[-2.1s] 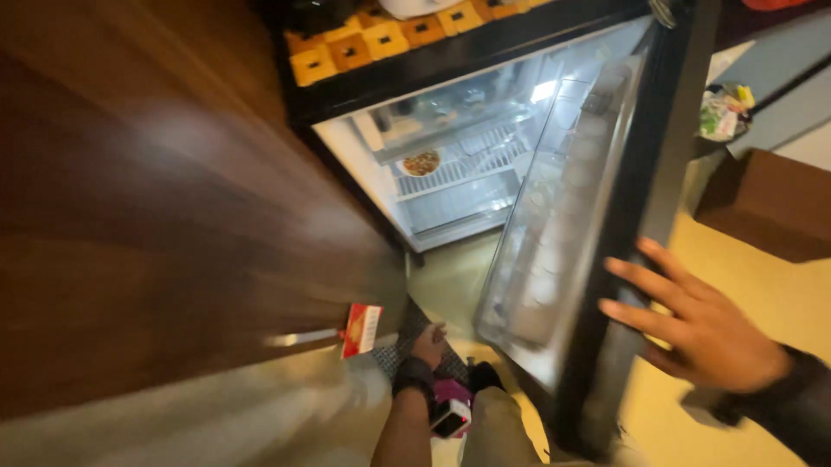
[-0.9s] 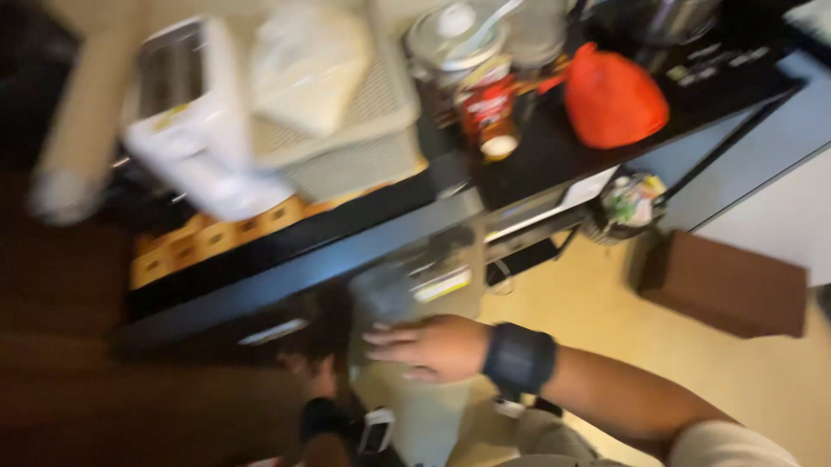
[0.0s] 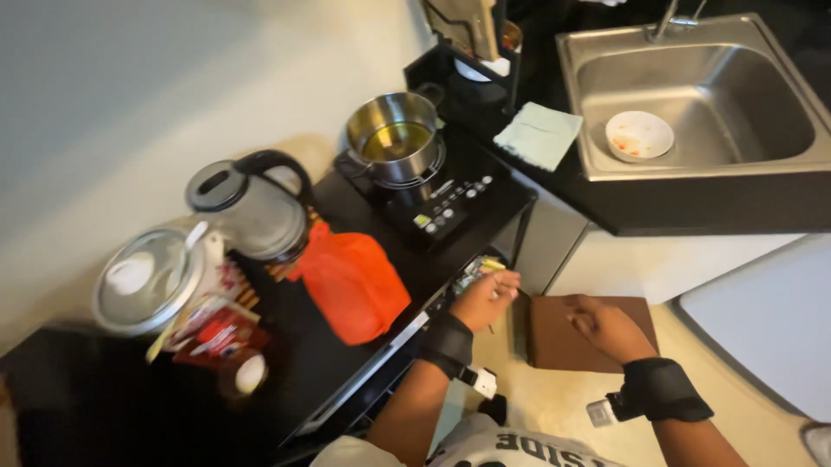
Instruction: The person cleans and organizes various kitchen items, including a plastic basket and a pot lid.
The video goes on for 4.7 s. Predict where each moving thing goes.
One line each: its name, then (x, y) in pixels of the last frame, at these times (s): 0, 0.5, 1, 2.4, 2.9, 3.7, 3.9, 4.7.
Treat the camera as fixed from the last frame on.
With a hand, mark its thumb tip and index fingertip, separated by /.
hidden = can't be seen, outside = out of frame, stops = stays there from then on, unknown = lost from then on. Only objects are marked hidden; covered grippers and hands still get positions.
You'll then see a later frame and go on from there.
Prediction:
beige plastic basket with sachets: outside outside outside outside outside (243, 254) (357, 190) (535, 133)
beige perforated basket lid: outside outside outside outside outside (230, 211) (357, 150) (540, 109)
clear plastic bag of white grains: outside outside outside outside outside (197, 214) (342, 141) (554, 77)
left hand: (516, 297)/(518, 281) (413, 258)/(394, 240) (159, 460)/outside (132, 458)/outside (141, 453)/outside (336, 312)/(264, 301) (425, 255)/(374, 232) (545, 160)/(529, 159)
right hand: (576, 322)/(569, 306) (506, 263)/(492, 252) (289, 347)/(258, 335) outside/(36, 368) (11, 354)/(54, 347) (297, 176)/(302, 179) (415, 135)/(412, 141) (580, 103)/(578, 114)

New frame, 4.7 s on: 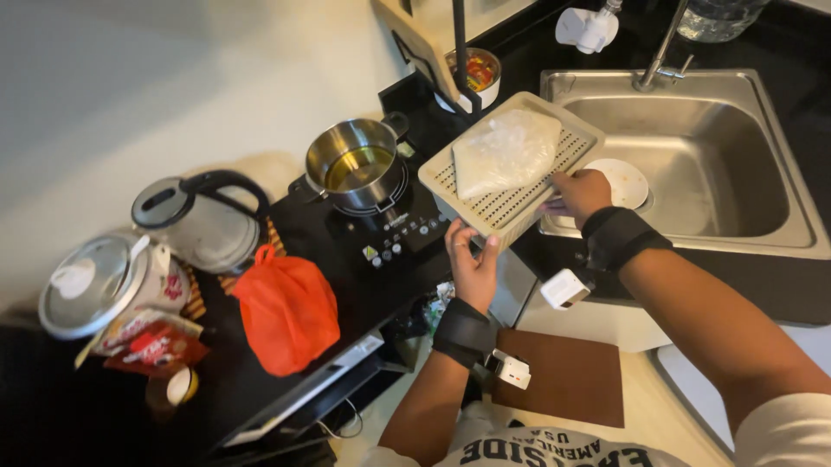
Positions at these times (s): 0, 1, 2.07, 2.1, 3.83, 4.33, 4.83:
beige plastic basket with sachets: (504, 195) (531, 179) stops
clear plastic bag of white grains: (506, 153) (535, 150) (514, 162) (514, 161) hidden hidden (827, 202)
left hand: (494, 238)/(479, 232) (504, 227)/(499, 215) (516, 263)/(490, 214) (516, 263)/(490, 214) (515, 249)/(499, 221) (513, 252)/(503, 231) (506, 259)/(505, 239)
right hand: (554, 175)/(553, 184) (588, 188)/(593, 167) (536, 148)/(524, 136) (534, 150)/(521, 138) unknown

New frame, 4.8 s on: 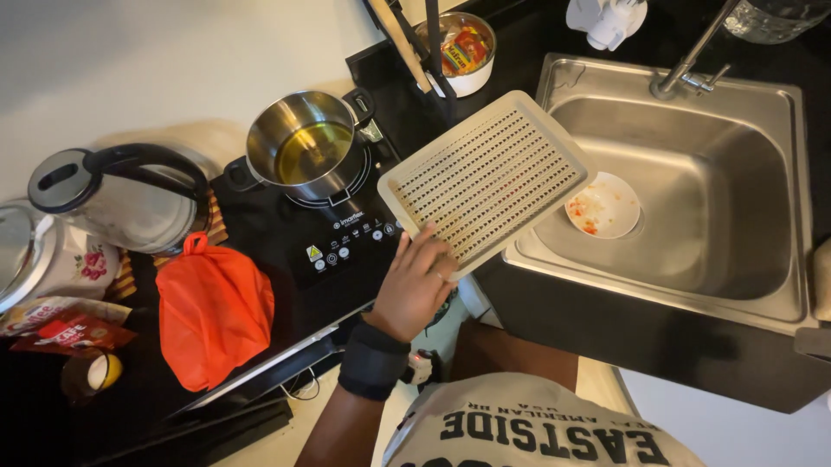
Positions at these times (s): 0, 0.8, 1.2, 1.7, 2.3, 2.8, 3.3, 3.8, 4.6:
beige plastic basket with sachets: (488, 200) (488, 200) (488, 200) (488, 200) (488, 200) (488, 200) (489, 204) (530, 227) (587, 222)
beige perforated basket lid: (487, 184) (486, 184) (487, 177) (497, 129) (476, 145) (458, 133) (454, 140) (459, 145) (446, 169)
left hand: (453, 289)/(454, 267) (447, 287)/(447, 265) (424, 261)/(429, 250) (405, 248)/(403, 239) (377, 262)/(371, 258) (365, 269)/(358, 267) (358, 272)/(349, 269) stops
right hand: (750, 276)/(756, 234) (564, 214)/(585, 168) (569, 199)/(600, 158) (558, 211)/(568, 197) (546, 239)/(565, 197) (518, 270)/(509, 227) (500, 271)/(512, 244) (585, 288)/(589, 257) (628, 287)/(641, 258)

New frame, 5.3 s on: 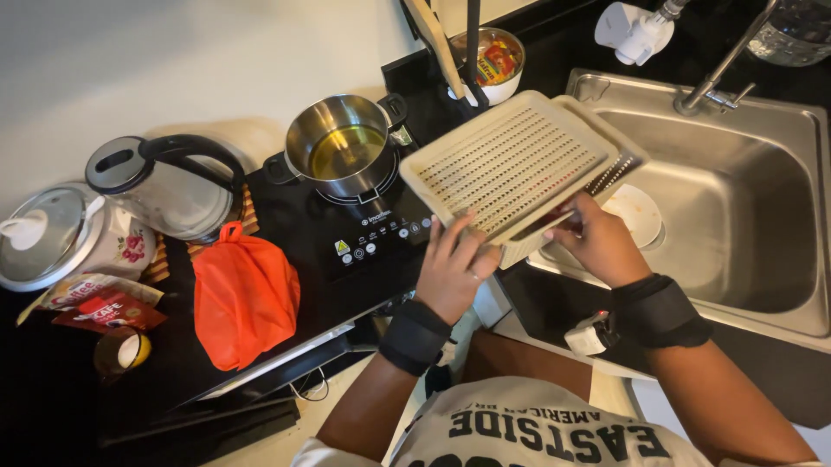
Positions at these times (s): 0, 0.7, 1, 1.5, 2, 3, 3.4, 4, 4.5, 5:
beige plastic basket with sachets: (539, 195) (535, 179) (534, 179) (516, 146) (478, 160) (503, 192) (505, 188) (514, 201) stops
beige perforated basket lid: (509, 169) (527, 145) (522, 141) (499, 110) (461, 133) (491, 168) (494, 168) (501, 167) (499, 169) (504, 175)
pale blue-green cloth: hidden hidden hidden hidden (529, 203) (607, 293) (621, 306) (632, 297) (637, 298) (643, 324)
left hand: (484, 261)/(491, 252) (492, 269)/(494, 266) (504, 268)/(505, 253) (494, 246)/(478, 241) (465, 258)/(448, 253) (499, 266)/(489, 261) (498, 264)/(488, 255) (491, 271)/(492, 244) (466, 263)/(481, 244) (455, 253)/(460, 244)
right hand: (552, 235)/(566, 210) (552, 245)/(564, 214) (548, 234)/(560, 199) (556, 247)/(574, 200) (510, 270)/(484, 242) (625, 344)/(625, 330) (638, 337)/(645, 326) (607, 343)/(597, 301) (611, 327)/(614, 306) (647, 313)/(657, 314)

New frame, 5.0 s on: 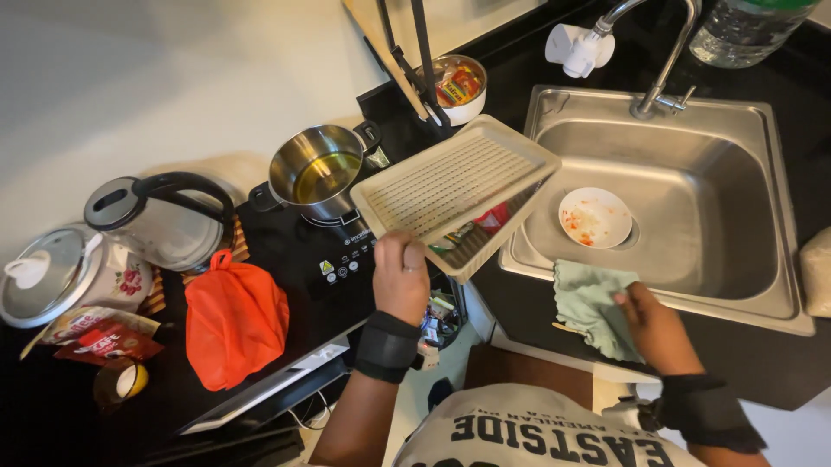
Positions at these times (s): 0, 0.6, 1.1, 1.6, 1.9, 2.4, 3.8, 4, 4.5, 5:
beige perforated basket lid: (454, 182) (539, 282) (588, 324) (599, 321) (624, 317) (612, 308) (615, 327) (625, 318) (602, 321) (589, 338)
pale blue-green cloth: (597, 307) (614, 329) (669, 356) (632, 345) (598, 357) (646, 339) (658, 319) (639, 301) (605, 319) (657, 311)
left hand: (418, 257)/(420, 247) (471, 356)/(473, 352) (500, 368)/(484, 351) (553, 361)/(538, 348) (559, 372)/(551, 354) (558, 361)/(543, 356) (565, 368)/(548, 355) (559, 368)/(539, 354) (532, 367)/(516, 355) (529, 381)/(510, 364)
right hand: (616, 302)/(626, 303) (640, 356)/(653, 318) (743, 338)/(740, 348) (631, 338)/(636, 323) (595, 382)/(579, 366) (595, 378)/(574, 363) (605, 357)/(584, 321) (610, 350)/(583, 317) (556, 379)/(536, 336) (653, 297)/(692, 248)

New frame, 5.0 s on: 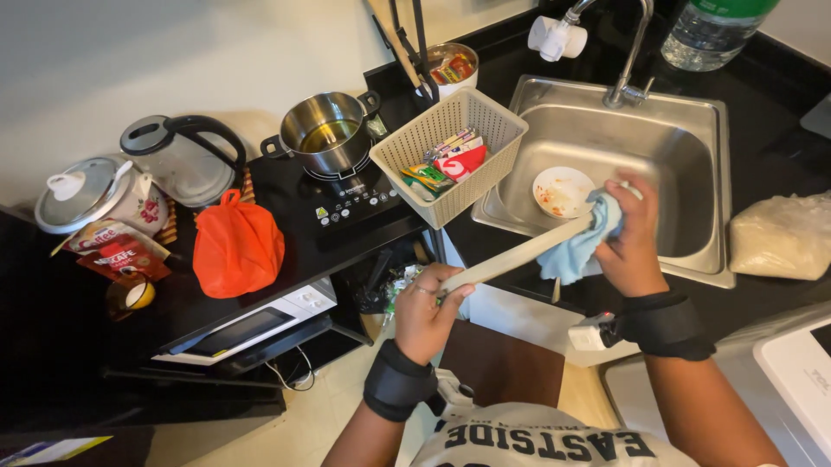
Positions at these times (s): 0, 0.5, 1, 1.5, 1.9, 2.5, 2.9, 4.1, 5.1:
beige perforated basket lid: (519, 253) (521, 256) (499, 267) (525, 246) (502, 236) (491, 262) (522, 265) (566, 282) (545, 245)
pale blue-green cloth: (580, 243) (547, 271) (559, 255) (565, 272) (566, 269) (540, 278) (604, 262) (616, 282) (633, 279)
left hand: (469, 285)/(456, 273) (476, 291)/(464, 278) (456, 298)/(448, 288) (461, 290)/(454, 279) (459, 275)/(425, 240) (448, 288)/(430, 278) (451, 292)/(434, 287) (467, 299)/(447, 292) (462, 275)/(447, 237)
right hand: (580, 235)/(605, 186) (553, 266)/(541, 245) (558, 248)/(552, 215) (587, 232)/(596, 191) (587, 239)/(581, 215) (555, 262)/(541, 246) (625, 228)/(625, 205) (630, 242)/(610, 241) (637, 269)/(661, 236)

